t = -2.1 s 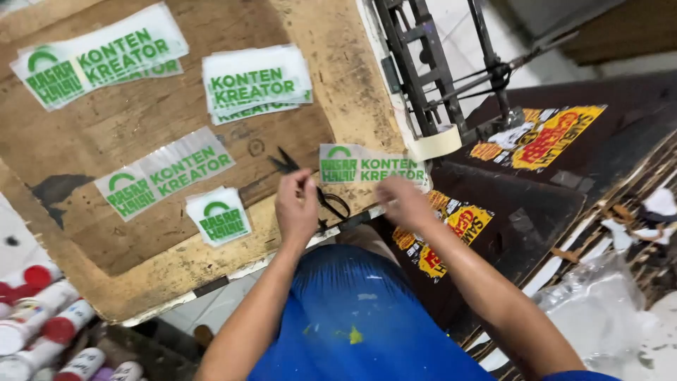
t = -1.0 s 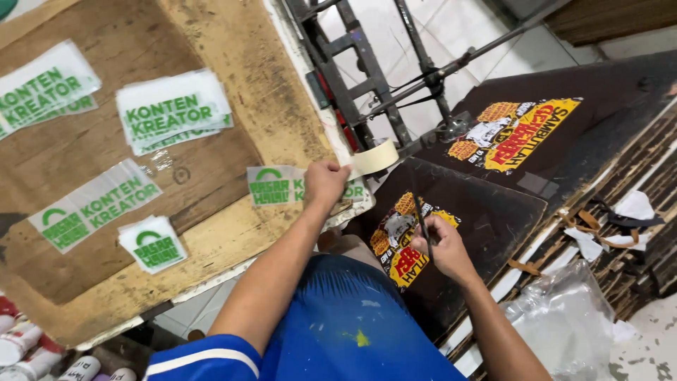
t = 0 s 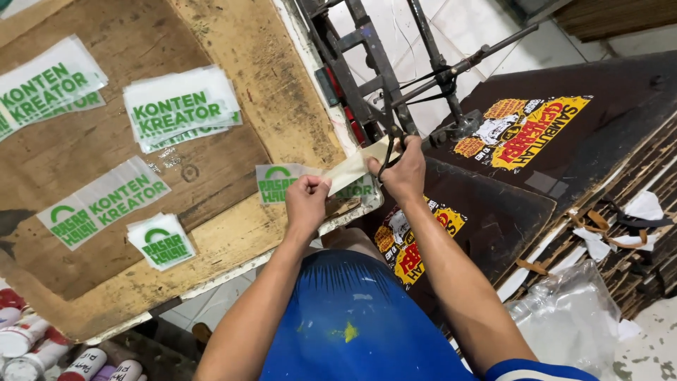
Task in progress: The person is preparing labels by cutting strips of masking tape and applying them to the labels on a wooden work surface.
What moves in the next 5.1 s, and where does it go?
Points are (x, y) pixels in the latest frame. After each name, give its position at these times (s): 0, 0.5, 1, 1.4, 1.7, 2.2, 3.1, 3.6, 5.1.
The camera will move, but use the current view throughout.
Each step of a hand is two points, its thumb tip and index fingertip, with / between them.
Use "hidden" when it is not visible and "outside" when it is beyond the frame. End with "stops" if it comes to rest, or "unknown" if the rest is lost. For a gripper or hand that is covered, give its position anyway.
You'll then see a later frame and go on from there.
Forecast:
black scissors: (391, 135) (412, 129) (409, 132) (399, 145) (398, 145) (361, 249) (317, 229) (315, 226) (174, 235)
masking tape roll: (381, 152) (379, 151) (379, 153) (381, 155) (380, 152) (380, 154) (381, 151) (381, 151) (365, 155)
left hand: (329, 182)/(327, 184) (316, 193)/(314, 195) (312, 196)/(310, 197) (310, 199)/(307, 200) (304, 198)/(300, 195) (298, 197)/(296, 198) (300, 199)/(298, 195) (297, 197)/(297, 195) (87, 294)/(99, 285)
right hand: (368, 160)/(400, 147) (378, 152)/(402, 147) (374, 157)/(400, 150) (373, 166)/(404, 155) (372, 167)/(404, 158) (372, 286)/(377, 280) (319, 241)/(325, 259) (317, 242)/(326, 259) (111, 278)/(104, 271)

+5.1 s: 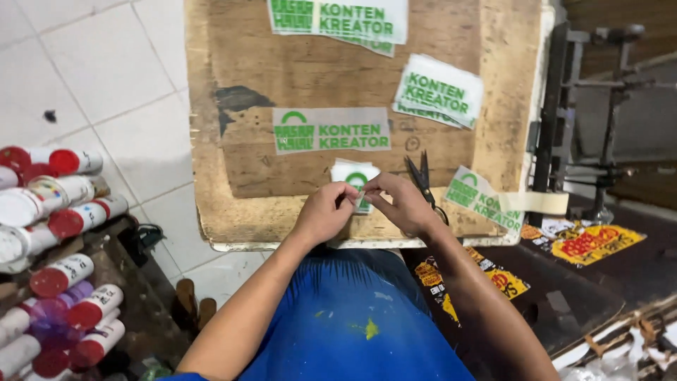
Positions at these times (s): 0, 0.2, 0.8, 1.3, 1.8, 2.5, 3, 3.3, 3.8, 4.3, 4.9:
long Pasar Halal Konten Kreator label: (331, 130) (331, 130) (331, 130) (331, 130) (331, 130) (331, 130) (331, 130) (331, 126) (328, 13) (334, 18) (331, 22)
small masking tape strip: (359, 197) (347, 184) (325, 117) (315, 124) (315, 122) (315, 123) (315, 124) (317, 123) (308, 14) (314, 18) (314, 18)
left hand: (348, 202)/(359, 200) (337, 191)/(347, 189) (311, 151)/(310, 135) (309, 153)/(306, 135) (314, 158)/(312, 134) (313, 159)/(314, 132) (308, 148)/(299, 121) (289, 123)/(271, 99) (271, 118)/(245, 98) (279, 119)/(261, 101) (354, 190)/(352, 171)
right hand: (368, 199)/(363, 190) (355, 183)/(353, 178) (326, 112)/(332, 109) (321, 117)/(327, 123) (318, 117)/(325, 124) (311, 123)/(325, 104) (367, 139)/(375, 99) (366, 133)/(372, 108) (361, 19)/outside (380, 21)/outside (457, 96)/(472, 78)

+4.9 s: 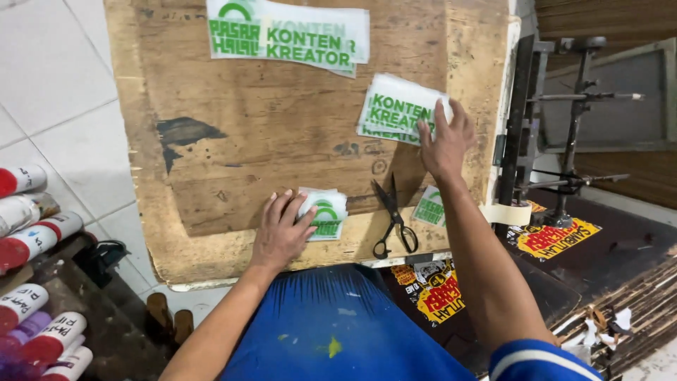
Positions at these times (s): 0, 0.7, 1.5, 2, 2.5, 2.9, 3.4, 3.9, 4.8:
Pasar Halal logo label: (323, 215) (260, 153) (246, 158) (250, 155) stops
Konten Kreator text label: (403, 108) (353, 141) (312, 155) stops
left hand: (318, 226)/(314, 206) (257, 167)/(244, 145) (262, 194)/(253, 163) (271, 192)/(261, 161) (272, 195)/(267, 166) stops
right hand: (421, 120)/(436, 100) (378, 150)/(377, 134) (323, 199)/(311, 164) (325, 189)/(314, 159) (307, 200)/(296, 169) stops

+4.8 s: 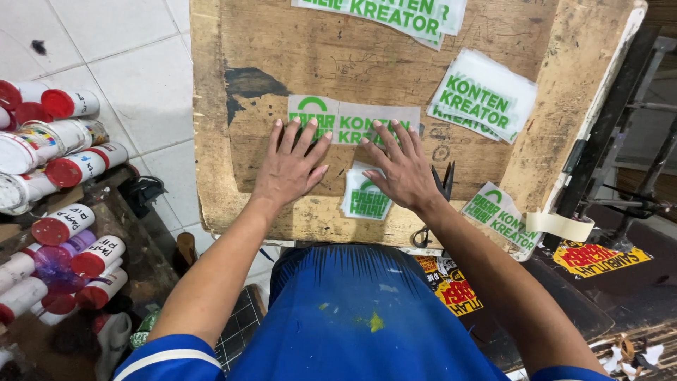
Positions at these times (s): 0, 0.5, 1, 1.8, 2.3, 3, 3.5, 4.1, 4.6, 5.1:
black scissors: (441, 203) (441, 203) (441, 203) (441, 203) (441, 203) (441, 203) (498, 246) (564, 300) (544, 279) (513, 267)
masking tape roll: (570, 228) (570, 228) (570, 228) (570, 228) (570, 228) (570, 228) (570, 228) (582, 232) (569, 226) (594, 235)
left hand: (326, 165)/(331, 134) (325, 168)/(336, 139) (326, 167)/(334, 139) (326, 167)/(334, 139) (324, 166)/(333, 138) (353, 215)/(354, 197) (479, 213)/(480, 212) (558, 241)/(559, 212) (533, 226)/(525, 220) (561, 228)/(555, 222)
right hand: (362, 170)/(362, 139) (348, 154)/(347, 123) (346, 155)/(344, 119) (346, 154)/(345, 119) (344, 147)/(347, 118) (427, 250)/(453, 236) (499, 273)/(500, 265) (557, 305)/(560, 303) (559, 282)/(571, 281) (542, 268)/(541, 259)

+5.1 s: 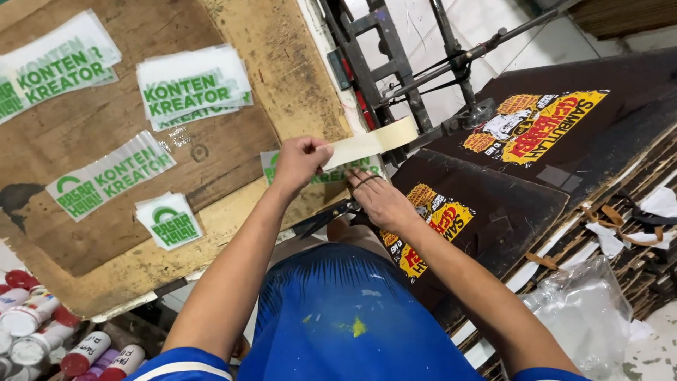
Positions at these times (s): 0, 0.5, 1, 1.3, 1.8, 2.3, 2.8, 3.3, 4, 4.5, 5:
black scissors: (338, 212) (333, 214) (369, 226) (346, 206) (336, 199) (334, 197) (332, 195) (310, 206) (232, 193) stops
small Pasar Halal Konten Kreator label: (326, 169) (326, 169) (326, 169) (326, 169) (326, 169) (326, 169) (326, 169) (326, 169) (326, 169) (319, 181) (203, 23)
small masking tape strip: hidden hidden hidden hidden hidden hidden hidden (268, 175) (91, 254) (77, 233) (88, 229)
left hand: (330, 152)/(329, 148) (326, 151)/(321, 144) (318, 165)/(310, 153) (315, 166)/(312, 165) (316, 169)/(313, 166) (316, 170)/(312, 167) (317, 168)/(313, 167) (269, 177)/(269, 174) (86, 255)/(89, 250) (74, 232)/(80, 227) (87, 230)/(89, 223)
right hand: (360, 198)/(354, 190) (352, 215)/(345, 200) (365, 245)/(368, 248) (344, 219)/(350, 237) (333, 210)/(340, 229) (331, 208)/(339, 227) (329, 209)/(342, 227) (286, 232)/(311, 222) (247, 197)/(240, 166) (265, 187)/(261, 169) (160, 34)/(182, 7)

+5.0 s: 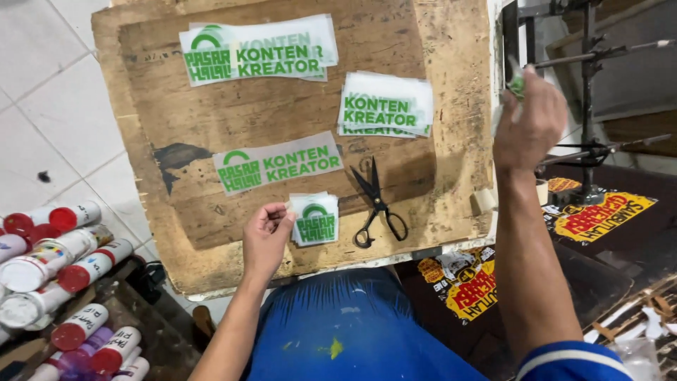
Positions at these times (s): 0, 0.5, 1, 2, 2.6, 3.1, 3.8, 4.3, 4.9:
small Pasar Halal Konten Kreator label: (517, 85) (471, 117) (468, 115) (490, 110) (483, 110) stops
small masking tape strip: (290, 214) (291, 208) (303, 215) (309, 208) (286, 209) (264, 160) (252, 165) stops
left hand: (293, 214)/(289, 207) (290, 215)/(285, 201) (302, 228)/(298, 209) (309, 219)/(305, 200) (288, 224)/(280, 196) (257, 204)/(240, 191) (256, 196)/(243, 176) (257, 195)/(245, 175) (257, 195)/(251, 173)
right hand: (510, 89)/(522, 71) (433, 144)/(452, 126) (469, 138)/(495, 102) (488, 142)/(509, 93) (293, 211)/(293, 205) (263, 152)/(272, 157) (253, 153)/(262, 158) (254, 157)/(262, 163) (250, 163)/(261, 162)

